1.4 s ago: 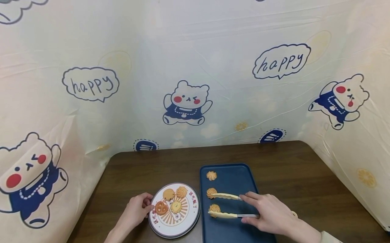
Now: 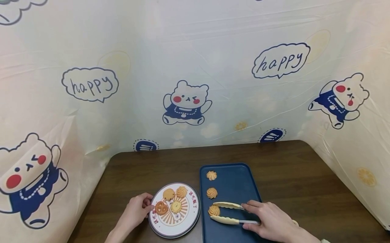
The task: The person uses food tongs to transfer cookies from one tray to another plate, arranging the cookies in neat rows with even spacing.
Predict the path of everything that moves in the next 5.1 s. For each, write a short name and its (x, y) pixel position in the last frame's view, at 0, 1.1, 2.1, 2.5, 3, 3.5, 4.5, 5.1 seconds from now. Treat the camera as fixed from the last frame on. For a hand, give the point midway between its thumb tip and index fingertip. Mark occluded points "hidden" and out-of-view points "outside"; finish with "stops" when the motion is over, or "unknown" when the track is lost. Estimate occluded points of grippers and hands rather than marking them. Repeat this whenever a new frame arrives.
yellow-tipped metal food tongs: (243, 214) (242, 208) (221, 198) (216, 200) (215, 200) (214, 201) (230, 190) (236, 194)
swirled butter cookie: (214, 211) (213, 206) (195, 199) (190, 201) stops
right hand: (236, 217) (235, 211) (215, 201) (209, 202) (207, 202) (206, 203) (223, 192) (230, 196)

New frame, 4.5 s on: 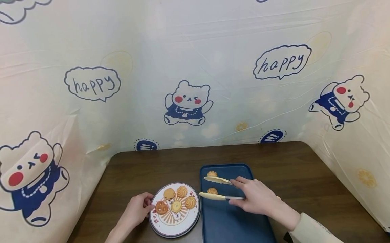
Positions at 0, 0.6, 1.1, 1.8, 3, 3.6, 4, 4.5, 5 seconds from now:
yellow-tipped metal food tongs: (230, 190) (236, 194) (236, 197) (236, 198) (226, 196) (207, 202) (198, 210) (193, 216) (191, 217)
swirled butter cookie: (212, 192) (212, 192) (212, 192) (213, 193) (200, 192) (181, 202) (173, 212) (168, 219) (167, 221)
right hand: (224, 192) (231, 196) (230, 199) (230, 199) (220, 198) (201, 205) (192, 213) (186, 219) (185, 220)

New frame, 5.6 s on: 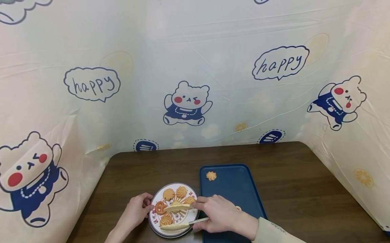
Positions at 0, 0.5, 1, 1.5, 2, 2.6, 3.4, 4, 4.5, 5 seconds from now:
yellow-tipped metal food tongs: (192, 215) (204, 192) (222, 179) (229, 176) (231, 180) (231, 179) (231, 180) (230, 178) (218, 191) (211, 207)
flower-shaped butter cookie: (211, 176) (211, 176) (211, 176) (211, 176) (211, 176) (211, 175) (211, 176) (209, 173) (194, 189) (185, 209)
right hand: (185, 217) (199, 195) (217, 181) (224, 178) (225, 180) (226, 181) (226, 181) (224, 180) (212, 193) (204, 209)

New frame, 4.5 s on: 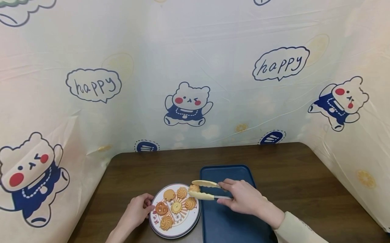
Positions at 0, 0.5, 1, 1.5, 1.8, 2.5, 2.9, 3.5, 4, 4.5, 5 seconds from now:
yellow-tipped metal food tongs: (218, 192) (210, 208) (207, 217) (207, 217) (207, 217) (210, 212) (222, 195) (250, 182) (274, 184) (278, 190) hidden
flower-shaped butter cookie: (194, 189) (186, 209) (183, 220) stops
right hand: (212, 193) (204, 210) (201, 219) (200, 219) (200, 219) (204, 213) (216, 196) (245, 183) (268, 185) (273, 194) unknown

